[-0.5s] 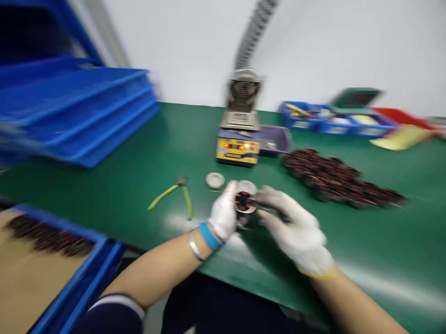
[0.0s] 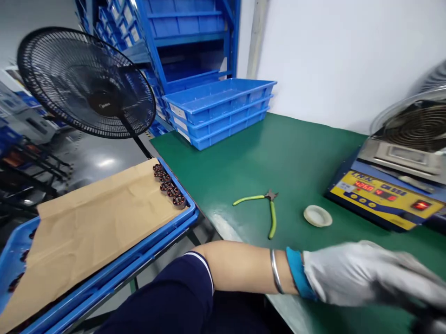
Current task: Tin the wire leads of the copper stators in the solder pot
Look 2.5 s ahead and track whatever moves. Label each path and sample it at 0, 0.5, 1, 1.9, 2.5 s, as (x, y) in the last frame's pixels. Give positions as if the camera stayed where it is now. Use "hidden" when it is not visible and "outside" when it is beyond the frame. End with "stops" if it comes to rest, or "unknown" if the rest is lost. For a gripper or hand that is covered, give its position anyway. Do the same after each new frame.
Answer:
copper-wound stator with wire leads: (413, 292) (445, 311) outside outside (445, 301)

